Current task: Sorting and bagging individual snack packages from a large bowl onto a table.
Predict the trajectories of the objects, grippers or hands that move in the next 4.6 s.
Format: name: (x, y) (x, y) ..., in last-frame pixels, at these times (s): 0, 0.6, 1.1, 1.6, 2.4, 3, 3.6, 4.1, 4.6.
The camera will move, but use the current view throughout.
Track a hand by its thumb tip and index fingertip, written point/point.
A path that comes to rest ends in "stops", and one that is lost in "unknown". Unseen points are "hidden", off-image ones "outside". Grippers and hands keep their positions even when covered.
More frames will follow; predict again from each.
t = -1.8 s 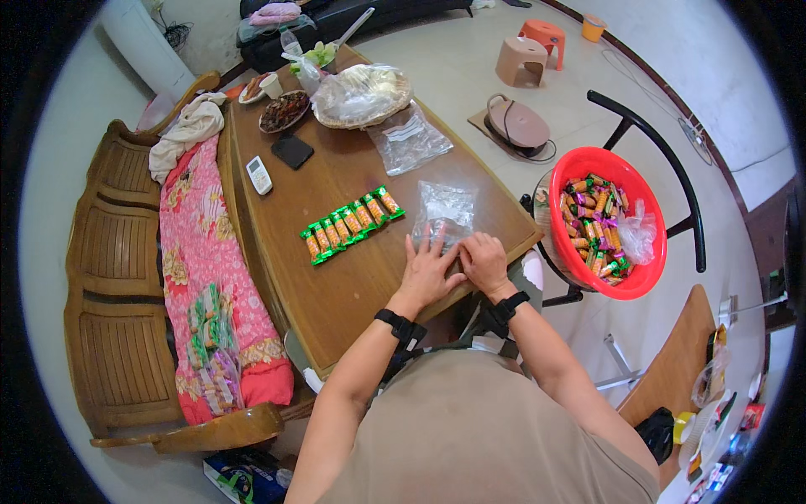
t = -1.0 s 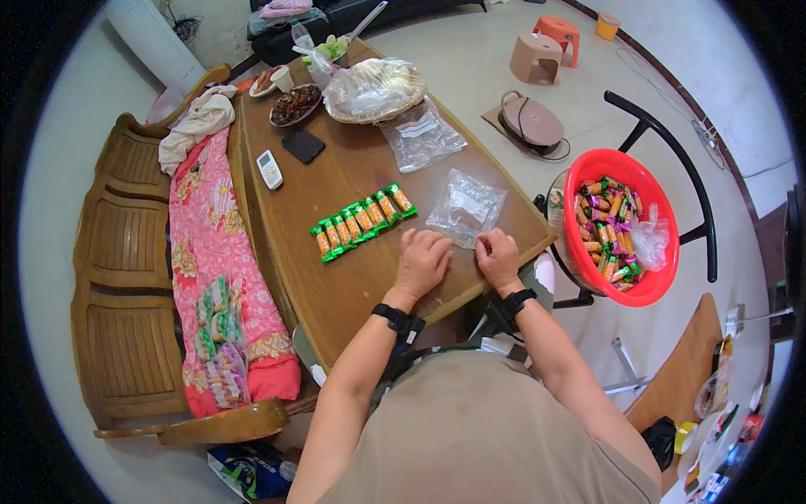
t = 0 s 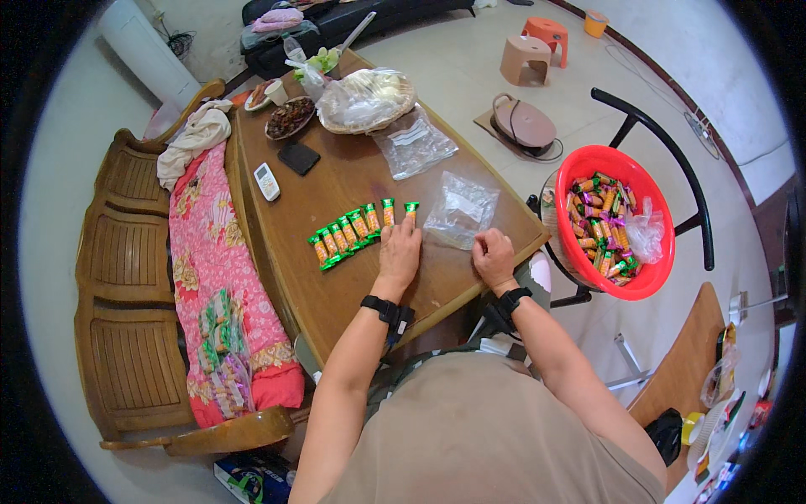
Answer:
green and orange snack packet: (411, 215) (445, 255) (466, 237) (465, 228) (475, 210) (477, 207) stops
left hand: (411, 242)/(415, 232) (433, 281)/(444, 272) (452, 263)/(463, 247) (450, 247)/(452, 218) (460, 232)/(459, 220) (461, 227)/(463, 220) (466, 223)/(462, 217) (436, 224)/(442, 211) (429, 240)/(425, 212)

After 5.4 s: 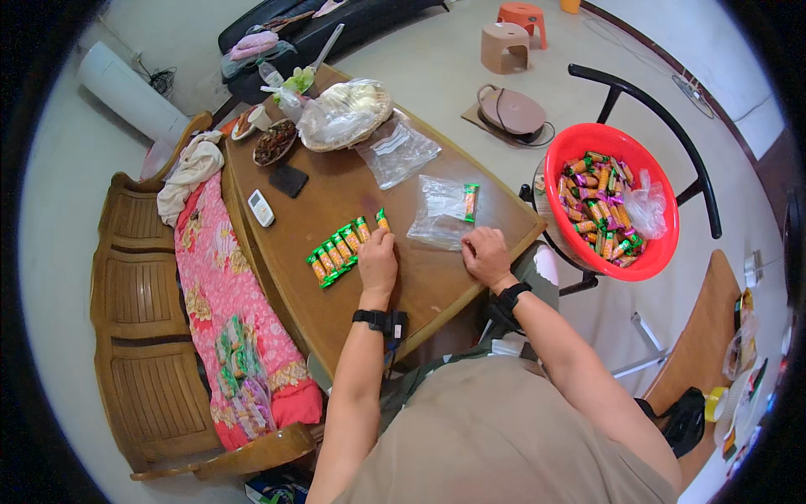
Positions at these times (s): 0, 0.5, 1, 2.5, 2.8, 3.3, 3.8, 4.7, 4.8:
green and orange snack packet: (383, 223) (437, 260) (442, 232) (452, 233) (450, 233) (452, 229) (452, 222) (457, 201) (457, 201)
left hand: (390, 244)/(392, 237) (429, 297)/(438, 281) (437, 261)/(442, 250) (437, 256)/(440, 248) (436, 256)/(439, 248) (435, 251)/(440, 243) (437, 237)/(442, 222) (447, 221)/(443, 217) (447, 220)/(443, 218)

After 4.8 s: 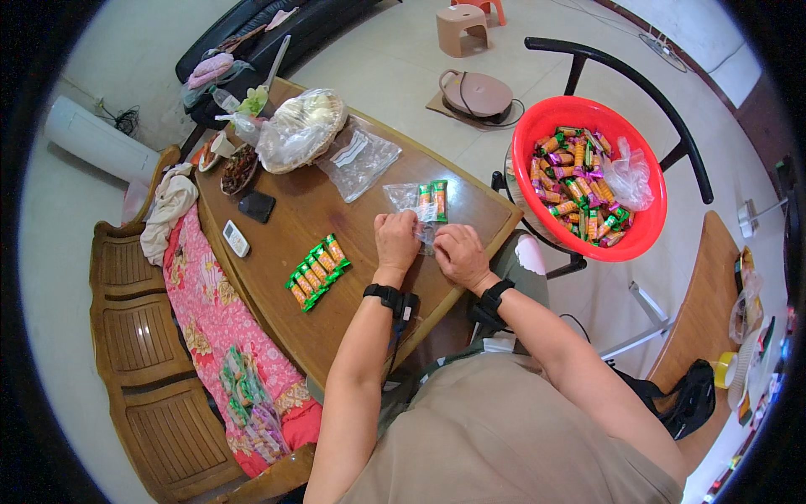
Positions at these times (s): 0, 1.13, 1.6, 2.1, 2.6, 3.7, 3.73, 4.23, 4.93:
green and orange snack packet: (424, 203) (412, 216) stops
green and orange snack packet: (335, 251) (335, 251) (344, 244) (353, 255) (410, 264) (402, 237) (403, 236) (407, 219) (410, 209)
left hand: (419, 223)/(414, 222) (383, 259)/(371, 236) (357, 263)/(358, 253) (360, 272)/(361, 262) (411, 294)/(418, 278) (396, 252)/(393, 241) (397, 252)/(394, 240) (400, 240)/(397, 221) (403, 234)/(398, 220)

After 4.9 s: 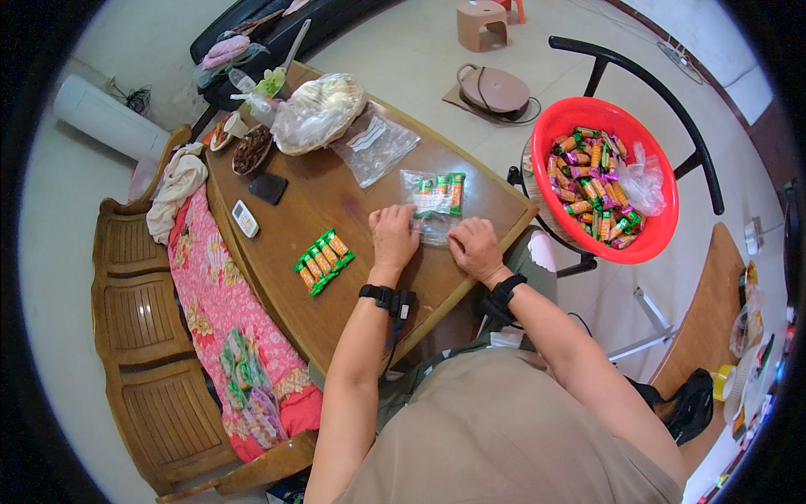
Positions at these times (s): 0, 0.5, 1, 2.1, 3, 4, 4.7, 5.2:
clear plastic zip bag: (433, 205) (423, 215) stops
green and orange snack packet: (338, 246) (338, 246) (338, 246) (339, 244) (352, 236) (407, 242) (401, 241) (401, 237)
left hand: (416, 223)/(413, 208) (411, 232)/(405, 226) (407, 228)/(402, 223) (352, 264)/(345, 247) (363, 255)/(366, 248) (411, 272)/(414, 264) (413, 264)/(413, 259) (412, 263)/(413, 255)

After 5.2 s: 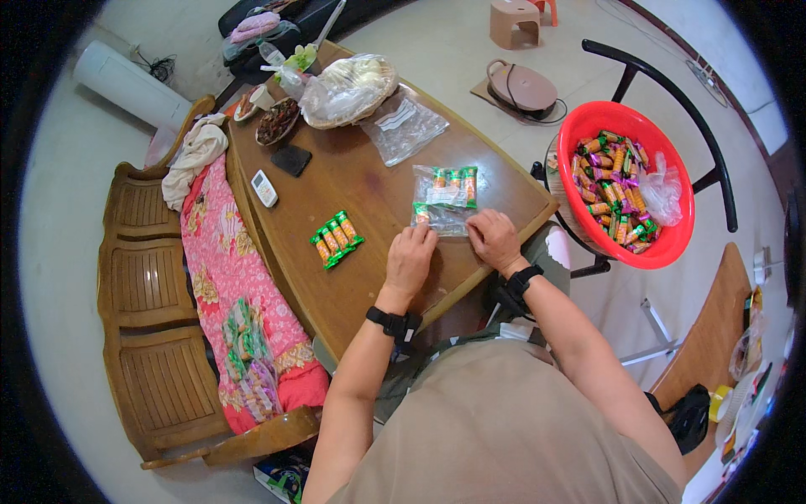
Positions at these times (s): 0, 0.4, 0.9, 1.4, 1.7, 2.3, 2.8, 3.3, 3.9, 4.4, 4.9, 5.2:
green and orange snack packet: (422, 218) (422, 217) (426, 218) (424, 213) (426, 214) (424, 212) (423, 217) (422, 208) (420, 200) (420, 194) (418, 188) (419, 187)
left hand: (429, 246)/(431, 238) (430, 244)/(433, 237) (433, 244)/(435, 239) (435, 237)/(435, 234) (432, 239)/(433, 233) (422, 230)/(421, 215) (423, 235)/(419, 225) (425, 228)/(423, 221) (424, 227)/(422, 211) (425, 216)/(418, 209) stops

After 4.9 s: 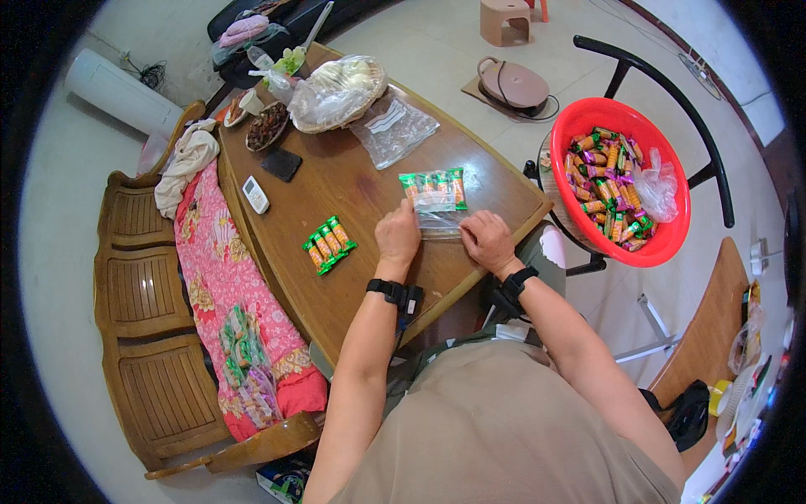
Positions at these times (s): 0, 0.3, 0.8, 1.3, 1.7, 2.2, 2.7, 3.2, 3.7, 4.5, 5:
green and orange snack packet: (340, 233) (340, 233) (340, 233) (340, 233) (340, 233) (355, 224) (411, 240) (450, 237) (455, 215) stops
left hand: (416, 212)/(409, 211) (414, 215)/(410, 210) (432, 219)/(435, 199) (429, 226)/(432, 204) (393, 245)/(386, 221) (366, 246)/(367, 240) (405, 271)/(408, 262) (446, 274)/(451, 258) (450, 245)/(455, 230) (439, 222)/(441, 201) (440, 215)/(447, 196)

